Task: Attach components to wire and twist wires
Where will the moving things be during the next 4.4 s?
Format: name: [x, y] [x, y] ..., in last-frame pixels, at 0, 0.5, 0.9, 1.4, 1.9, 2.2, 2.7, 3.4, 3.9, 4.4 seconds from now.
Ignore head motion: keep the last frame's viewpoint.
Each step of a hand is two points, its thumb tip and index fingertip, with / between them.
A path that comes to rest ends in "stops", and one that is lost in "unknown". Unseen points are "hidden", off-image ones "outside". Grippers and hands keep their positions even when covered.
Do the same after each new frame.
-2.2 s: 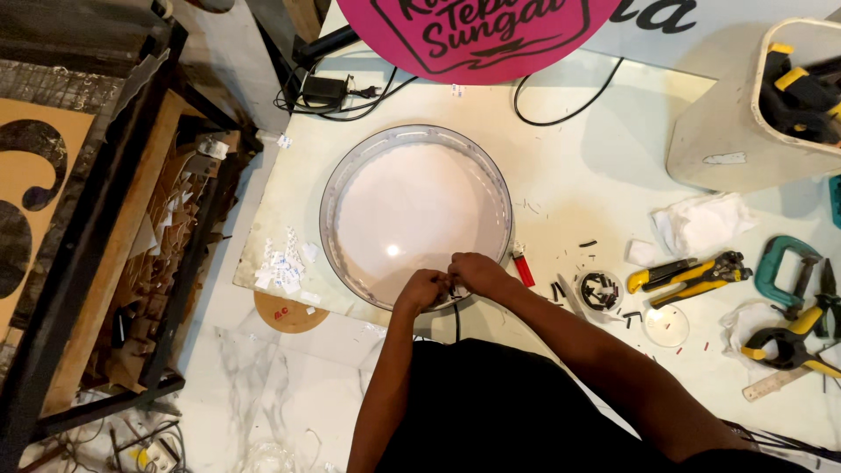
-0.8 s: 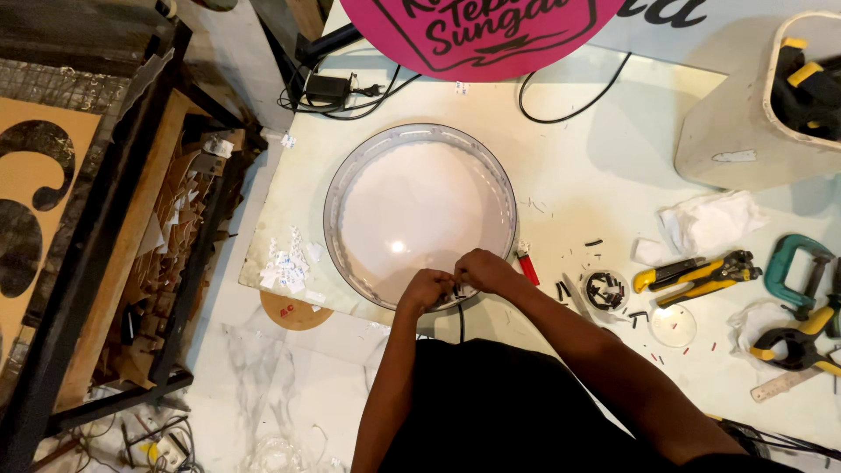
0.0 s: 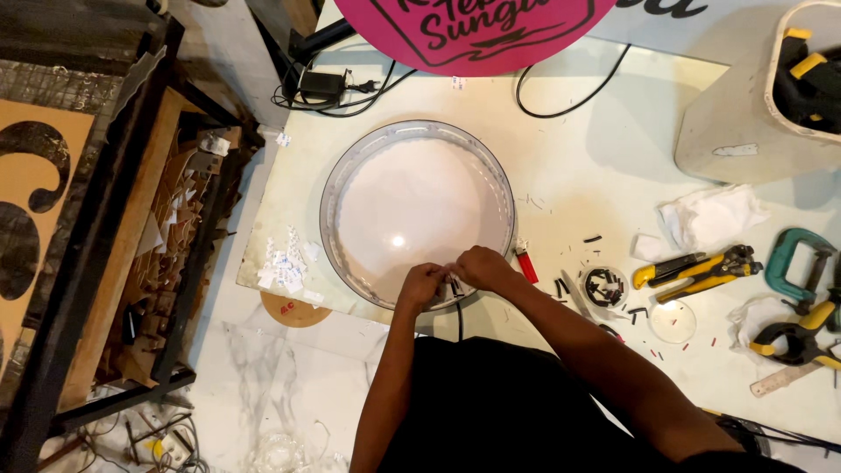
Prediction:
left hand: [445, 272]/[448, 272] [430, 272]/[443, 268] [431, 272]/[444, 269] [431, 270]/[444, 268] [431, 270]/[444, 267] [440, 275]/[448, 271] [448, 282]/[452, 280] [452, 290]/[455, 283] [453, 291]/[452, 286] [451, 289]/[453, 291]

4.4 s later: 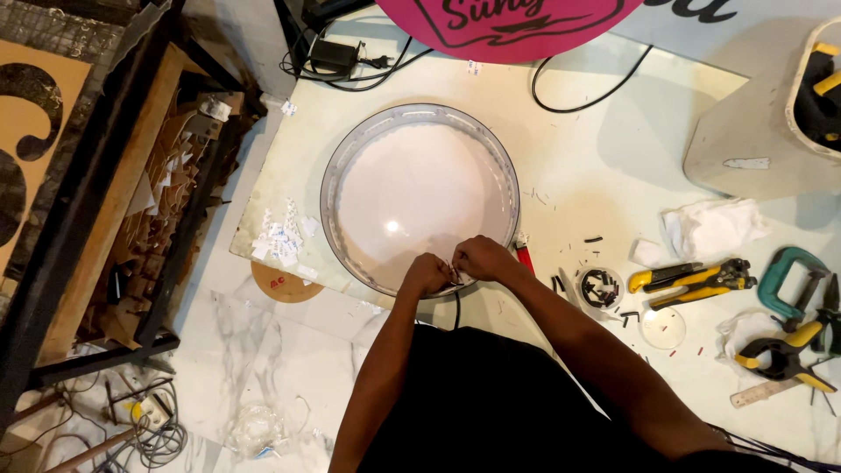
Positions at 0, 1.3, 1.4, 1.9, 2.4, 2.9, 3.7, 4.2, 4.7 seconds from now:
black power cable: [457, 310] [457, 310] [457, 310] [456, 323] [458, 330] [465, 330] [458, 312] stops
left hand: [448, 277]/[451, 279] [456, 279]/[452, 278] [460, 280]/[454, 279] [463, 282]/[455, 280] [463, 288]/[452, 284] [459, 283]/[452, 281] [439, 269]/[441, 271] [435, 274]/[437, 277] [439, 277]/[440, 275]
right hand: [457, 264]/[460, 267] [468, 252]/[474, 253] [479, 281]/[492, 287] [451, 310]/[463, 313] [459, 309]/[466, 307] [462, 295]/[470, 303] [456, 279]/[452, 268] [450, 276]/[449, 274] [447, 288]/[444, 287]

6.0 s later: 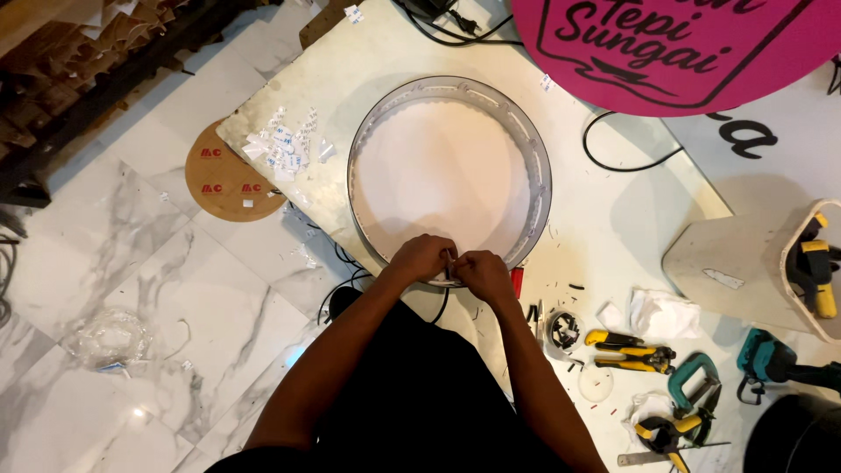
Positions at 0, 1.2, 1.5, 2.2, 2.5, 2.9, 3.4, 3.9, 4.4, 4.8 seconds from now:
right hand: [460, 269]/[453, 269] [461, 265]/[457, 270] [462, 264]/[457, 268] [462, 268]/[457, 273] [463, 266]/[457, 274] [460, 271]/[458, 270] [459, 267]/[458, 262] [456, 272]/[455, 259] [456, 260]/[460, 254] [462, 259]/[465, 254]

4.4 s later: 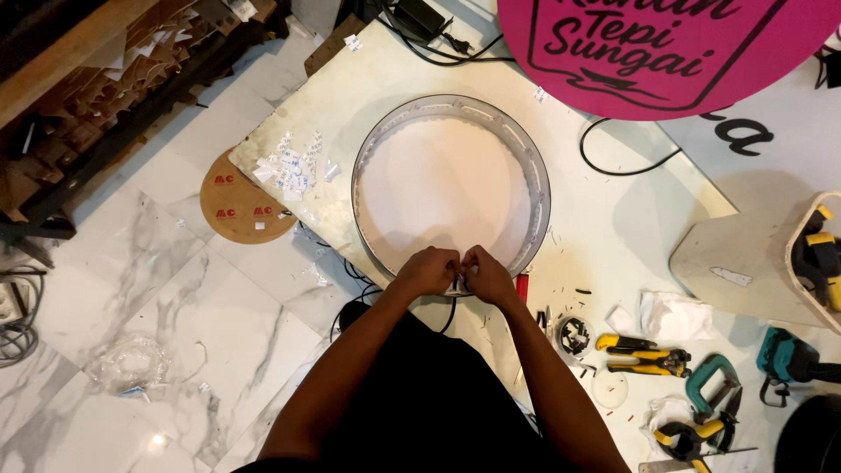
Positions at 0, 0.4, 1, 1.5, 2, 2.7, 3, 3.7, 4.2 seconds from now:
right hand: [461, 270]/[464, 263] [466, 268]/[469, 263] [460, 272]/[469, 266] [462, 290]/[457, 275] [457, 288]/[457, 280] [464, 290]/[459, 283] stops

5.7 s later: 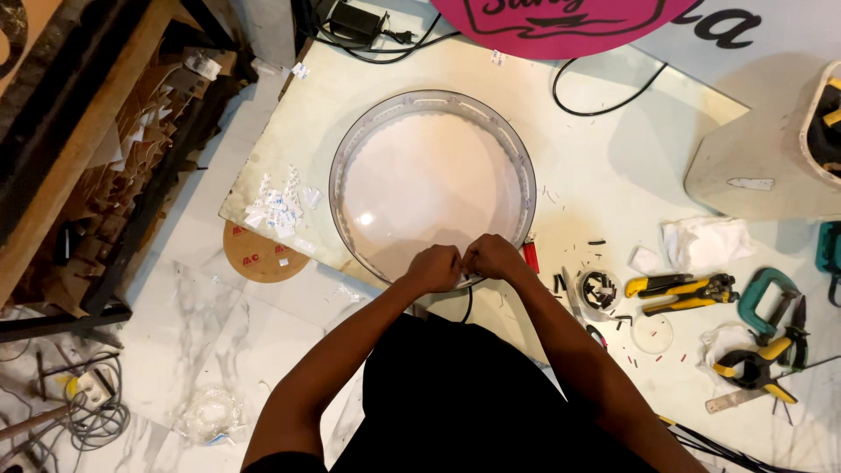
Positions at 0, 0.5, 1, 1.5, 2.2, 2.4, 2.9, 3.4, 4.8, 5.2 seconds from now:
left hand: [460, 263]/[455, 265] [448, 269]/[457, 253] [461, 265]/[456, 267] [450, 267]/[457, 257] [457, 262]/[455, 271] [452, 268]/[458, 257] [454, 266]/[456, 262] [456, 259]/[452, 267] [395, 218]/[435, 228] [403, 212]/[426, 243]

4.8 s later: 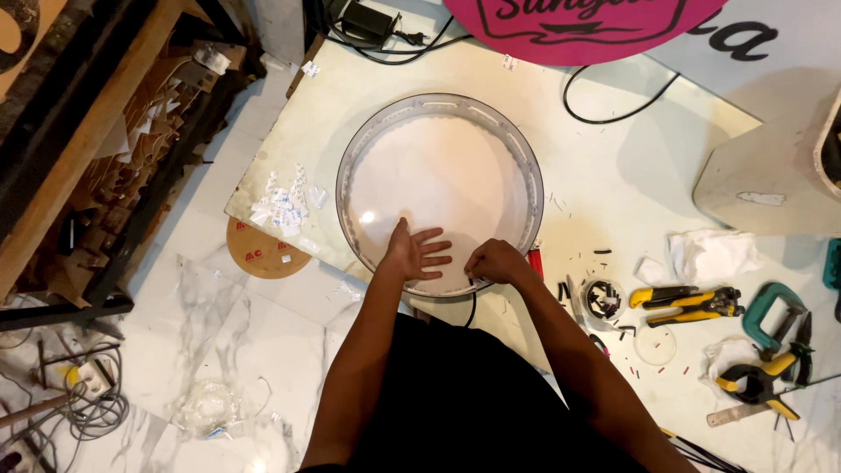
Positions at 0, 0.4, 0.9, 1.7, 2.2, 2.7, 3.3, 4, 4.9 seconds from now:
left hand: [401, 220]/[441, 231] [409, 214]/[431, 246] [459, 271]/[461, 267] [459, 266]/[460, 270] [462, 262]/[457, 270] [458, 266]/[461, 269] [459, 266]/[459, 270] [460, 269]/[459, 265] [455, 272]/[469, 264]
right hand: [469, 278]/[466, 272] [469, 278]/[467, 271] [474, 273]/[468, 276] [479, 260]/[479, 266] [473, 253]/[484, 263] [480, 261]/[480, 264] [478, 261]/[477, 262] [479, 255]/[479, 251] [479, 268]/[478, 263]

